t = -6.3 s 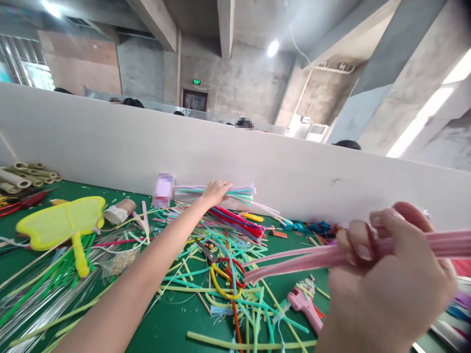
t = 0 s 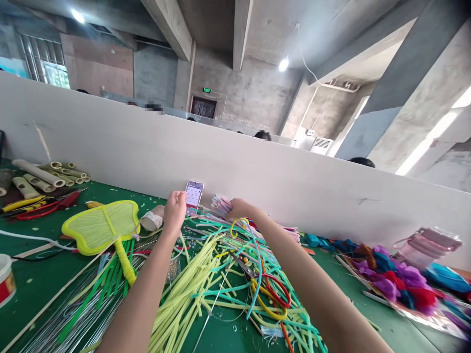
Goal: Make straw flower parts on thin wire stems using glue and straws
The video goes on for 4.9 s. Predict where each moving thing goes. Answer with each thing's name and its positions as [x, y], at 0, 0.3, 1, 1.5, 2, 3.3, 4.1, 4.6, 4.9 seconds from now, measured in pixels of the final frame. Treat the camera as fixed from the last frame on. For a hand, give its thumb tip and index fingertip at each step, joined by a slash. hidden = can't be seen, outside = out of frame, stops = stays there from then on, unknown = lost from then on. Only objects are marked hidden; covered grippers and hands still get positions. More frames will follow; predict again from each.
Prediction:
bunch of pink fuzzy stems: hidden hidden [262, 201] [257, 321] [227, 341] stops
teal and lilac fuzzy stem bundle: [247, 227] [239, 209] [205, 185] [141, 171] hidden [141, 169] [144, 169] stops
single pink fuzzy stem: hidden hidden hidden hidden hidden [252, 209] [209, 340] [205, 338] [205, 338]
left hand: [184, 192]/[187, 194] [192, 195]/[190, 197] [229, 201]/[219, 191] [169, 175]/[146, 175] unknown
right hand: [226, 216]/[227, 211] [235, 201]/[237, 197] [212, 187]/[225, 183] [227, 253]/[230, 266] [241, 242]/[240, 239] [269, 159]/[269, 162] [210, 322]/[218, 313] [217, 275]/[223, 282] [234, 238]/[237, 236]

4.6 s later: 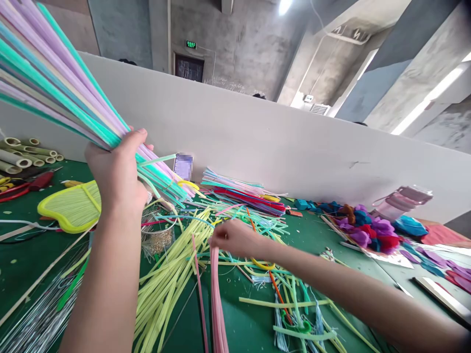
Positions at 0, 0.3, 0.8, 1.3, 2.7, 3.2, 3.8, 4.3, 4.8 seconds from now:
teal and lilac fuzzy stem bundle: [107, 132] [108, 133] [116, 133] [112, 133] [118, 140] [121, 140] [127, 139] [124, 139] [109, 140]
single pink fuzzy stem: [200, 292] [200, 292] [200, 292] [200, 292] [200, 292] [200, 292] [209, 328] [245, 271] [240, 205]
single pink fuzzy stem: hidden hidden hidden [230, 185] [239, 334] [241, 341] [222, 310] [250, 284] [240, 206]
left hand: [145, 134]/[125, 131] [147, 136]/[127, 132] [154, 138]/[136, 134] [148, 138]/[132, 134] [138, 141]/[126, 138] [142, 142]/[130, 137] [149, 145]/[135, 139] [155, 144]/[140, 139] [142, 139]/[125, 136]
right hand: [211, 240]/[217, 246] [228, 207]/[231, 204] [223, 201]/[224, 197] [224, 180]/[225, 177] [218, 253]/[215, 233] [227, 314]/[221, 294] [214, 297]/[215, 302] [226, 229]/[227, 239] [239, 207]/[239, 200]

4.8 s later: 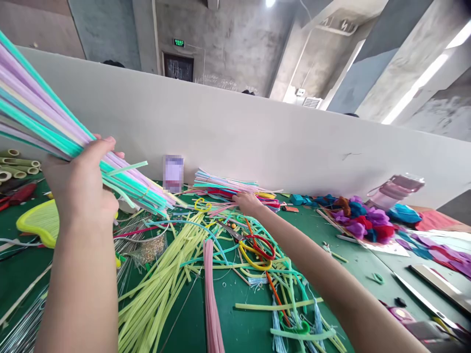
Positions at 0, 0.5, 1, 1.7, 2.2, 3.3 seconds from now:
teal and lilac fuzzy stem bundle: [77, 147] [88, 147] [87, 147] [93, 146] [203, 178] [272, 211]
single pink fuzzy stem: [234, 205] [237, 188] [243, 162] hidden hidden hidden
single pink fuzzy stem: [234, 206] [237, 188] [243, 162] hidden hidden hidden
left hand: [117, 144]/[96, 142] [127, 146]/[109, 144] [127, 147]/[108, 144] [131, 143]/[115, 147] [209, 195]/[205, 183] unknown
right hand: [233, 207]/[233, 200] [233, 195]/[234, 190] [238, 176]/[242, 171] [227, 179]/[228, 174] [252, 196]/[268, 152] [320, 236]/[312, 241]

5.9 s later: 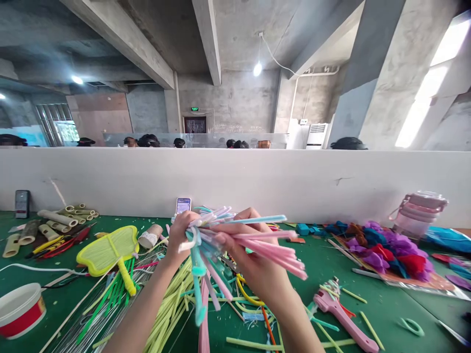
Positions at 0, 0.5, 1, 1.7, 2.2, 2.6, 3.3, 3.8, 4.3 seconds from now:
teal and lilac fuzzy stem bundle: hidden [199, 229] [165, 213] [169, 217] [157, 215] [156, 211] [200, 214] [203, 220] [207, 228]
small bunch of pink fuzzy stems: [261, 247] [345, 234] [289, 236] [236, 272] outside outside [215, 314] stops
right hand: [218, 237]/[211, 229] [338, 210]/[294, 219] [291, 202]/[284, 234] [226, 226]/[230, 255] [192, 296]/[201, 304] [197, 288]/[214, 298] [244, 227]/[250, 204] [237, 232]/[230, 228] [232, 239]/[225, 242]

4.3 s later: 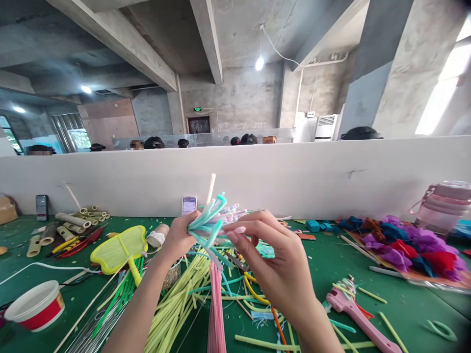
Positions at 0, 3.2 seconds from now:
teal and lilac fuzzy stem bundle: [210, 226] [198, 232]
left hand: [201, 230]/[204, 231] [193, 220]/[196, 223]
right hand: [232, 235]/[226, 238] [235, 222]/[227, 219]

